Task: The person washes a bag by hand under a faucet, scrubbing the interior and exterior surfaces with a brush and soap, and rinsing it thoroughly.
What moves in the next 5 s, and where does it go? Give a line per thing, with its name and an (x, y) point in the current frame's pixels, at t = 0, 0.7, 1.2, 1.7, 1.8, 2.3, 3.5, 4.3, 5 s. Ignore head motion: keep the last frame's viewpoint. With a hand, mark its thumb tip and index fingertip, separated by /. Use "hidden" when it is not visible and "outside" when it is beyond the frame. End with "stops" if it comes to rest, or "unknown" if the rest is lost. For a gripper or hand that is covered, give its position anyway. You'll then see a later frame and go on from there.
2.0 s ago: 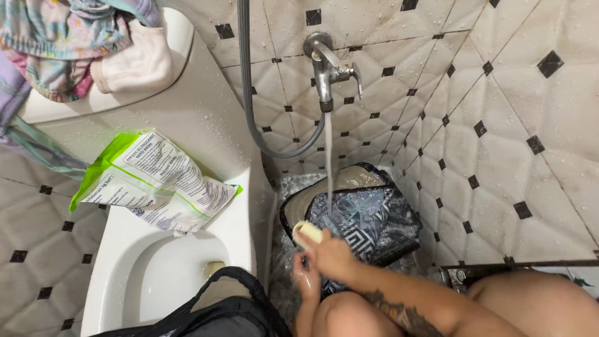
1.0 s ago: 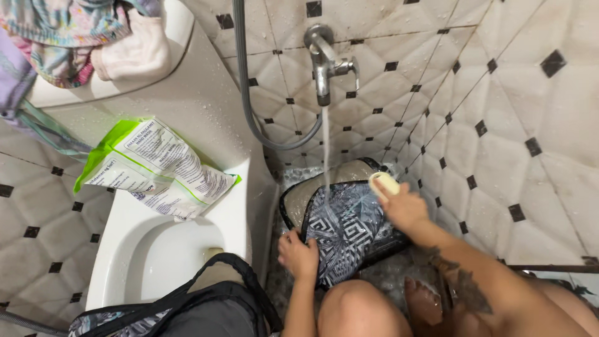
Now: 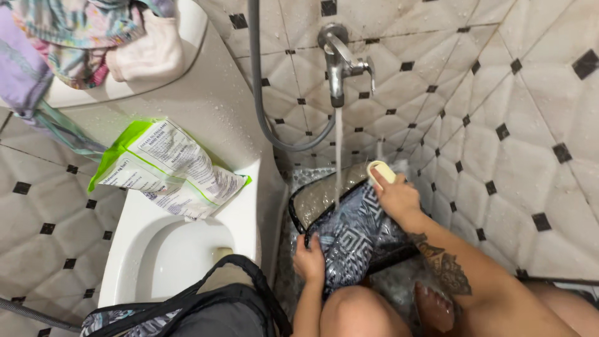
cream scrub brush: (382, 174) (316, 224) (332, 202) (379, 197) (390, 189) (363, 183) (313, 271) (344, 211) (353, 178)
patterned fabric bag panel: (344, 225) (350, 210) (346, 227) (340, 225) (343, 223) (348, 233) (369, 209) (369, 202) (360, 211)
left hand: (316, 236)/(305, 237) (311, 232)/(307, 231) (306, 236)/(299, 235) (308, 234)/(297, 236) (307, 225)/(296, 225) (346, 201)/(339, 195) (334, 260)/(328, 260) stops
right hand: (372, 199)/(364, 181) (318, 226)/(331, 212) (339, 220)/(336, 205) (368, 216)/(377, 203) (384, 202)/(392, 185) (362, 200)/(366, 178) (313, 267)/(319, 241) (335, 229)/(354, 209) (343, 197)/(359, 184)

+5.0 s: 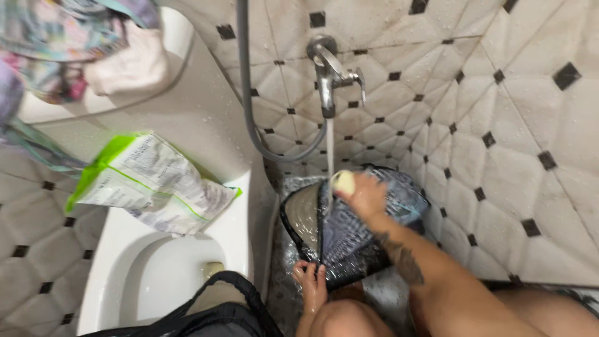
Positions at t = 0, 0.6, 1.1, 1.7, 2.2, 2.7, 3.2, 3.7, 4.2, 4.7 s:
cream scrub brush: (343, 183) (338, 203) (357, 169) (472, 136) (449, 131) (385, 174) (366, 179) (369, 179) (363, 187) (336, 184)
patterned fabric bag panel: (351, 215) (355, 214) (357, 216) (367, 173) (360, 188) (350, 225) (346, 210) (347, 210) (345, 208) (350, 209)
left hand: (324, 268)/(318, 266) (322, 205)/(318, 202) (336, 233)/(331, 222) (279, 217)/(276, 196) (296, 236)/(295, 216) (310, 247)/(286, 244) (303, 241)/(292, 248) (308, 251)/(301, 256) (307, 248)/(302, 255) (309, 247)/(300, 248)
right hand: (333, 202)/(349, 189) (349, 224)/(337, 206) (354, 194)/(358, 168) (440, 143)/(470, 114) (433, 140)/(446, 132) (374, 185)/(393, 166) (357, 188)/(376, 167) (351, 195)/(367, 176) (348, 204)/(367, 183) (328, 203)/(344, 181)

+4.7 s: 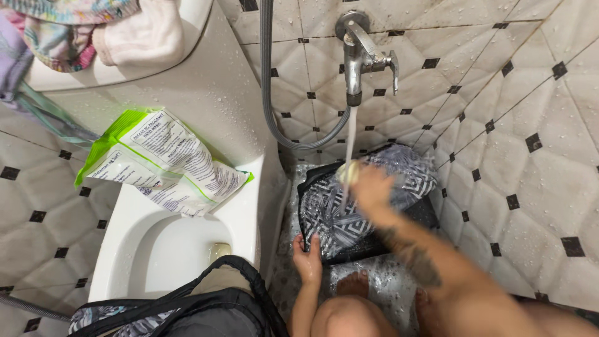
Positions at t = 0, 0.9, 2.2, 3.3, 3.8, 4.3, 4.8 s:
cream scrub brush: (349, 174) (364, 230) (428, 196) (327, 228) (362, 187) (370, 185) (361, 192)
patterned fabric bag panel: (360, 201) (395, 181) (374, 215) (399, 203) (396, 211) (393, 211) (399, 211)
left hand: (315, 236)/(306, 236) (345, 243)/(343, 238) (319, 216)/(317, 214) (326, 254)/(326, 256) (325, 252)/(324, 255) (325, 253)/(324, 259) (332, 233)/(323, 235)
right hand: (339, 193)/(357, 171) (377, 247)/(358, 228) (402, 179)/(423, 174) (323, 236)/(327, 207) (342, 208)/(355, 187) (350, 201)/(367, 182) (357, 181)/(363, 174)

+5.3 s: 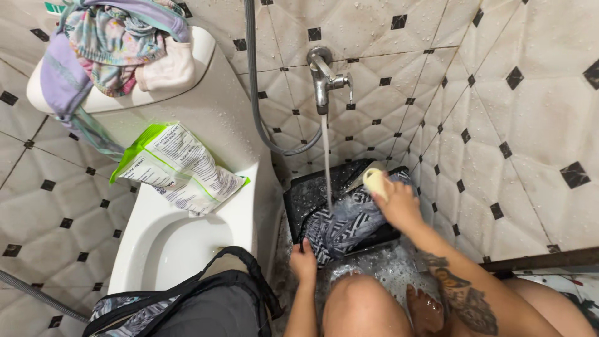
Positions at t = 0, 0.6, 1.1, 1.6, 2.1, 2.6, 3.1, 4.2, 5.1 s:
cream scrub brush: (375, 183) (384, 180) (343, 202) (371, 174) (399, 146) (566, 132) (477, 65) (352, 186) (385, 175)
patterned fabric bag panel: (354, 213) (353, 216) (361, 215) (364, 216) (367, 185) (406, 151) (346, 158) (340, 204) (347, 213)
left hand: (303, 236)/(301, 244) (305, 243)/(306, 250) (305, 245)/(308, 252) (323, 213)/(319, 211) (347, 193)/(339, 174) (313, 171)/(314, 152) (271, 120)/(267, 106) (305, 241)/(299, 236) (317, 242)/(314, 248)
right hand: (374, 196)/(388, 183) (365, 202)/(366, 186) (339, 213)/(358, 205) (368, 186)/(375, 174) (399, 158)/(391, 137) (551, 155)/(557, 103) (475, 83)/(449, 57) (345, 203)/(359, 175) (385, 193)/(402, 181)

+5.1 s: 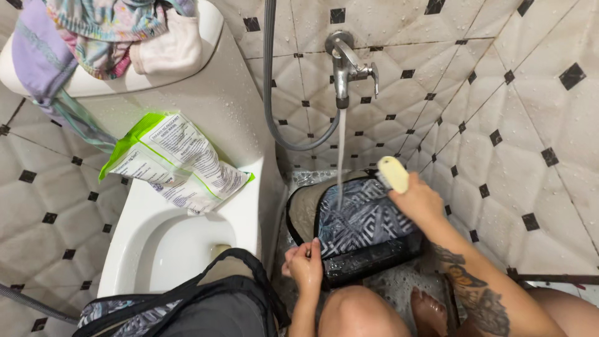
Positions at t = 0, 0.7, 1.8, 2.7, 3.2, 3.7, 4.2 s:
cream scrub brush: (393, 175) (308, 227) (356, 187) (335, 203) (299, 228) (317, 234) (352, 227)
patterned fabric bag panel: (351, 213) (365, 204) (354, 213) (348, 208) (350, 209) (349, 210) (344, 210)
left hand: (318, 244)/(315, 250) (324, 251)/(321, 252) (318, 238)/(312, 242) (311, 236)/(307, 248) (309, 242)/(308, 250) (304, 242)/(306, 255) (303, 239)/(304, 255)
right hand: (393, 195)/(411, 182) (315, 236)/(329, 213) (348, 195)/(370, 188) (338, 218)/(356, 209) (317, 232)/(319, 221) (323, 247)/(322, 231) (352, 242)/(361, 225)

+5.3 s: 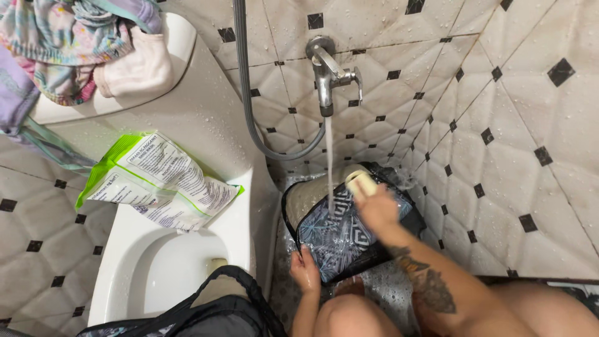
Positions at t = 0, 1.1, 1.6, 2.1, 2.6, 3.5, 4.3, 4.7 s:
cream scrub brush: (361, 184) (373, 181) (351, 187) (346, 178) (370, 185) (411, 134) (331, 195) (360, 163)
patterned fabric bag panel: (342, 220) (327, 213) (326, 213) (326, 219) (330, 216) (330, 182) (354, 227) (349, 228)
left hand: (304, 247)/(306, 262) (302, 248)/(298, 253) (304, 255)/(306, 266) (307, 261)/(310, 270) (305, 256)/(306, 267) (272, 210)/(266, 212) (307, 246)/(304, 249) (306, 244)/(305, 251)
right hand: (352, 209)/(355, 190) (369, 194)/(384, 171) (347, 208)/(359, 191) (331, 198)/(346, 186) (361, 200)/(379, 180) (415, 131)/(405, 121) (322, 211)/(345, 190) (340, 184)/(356, 171)

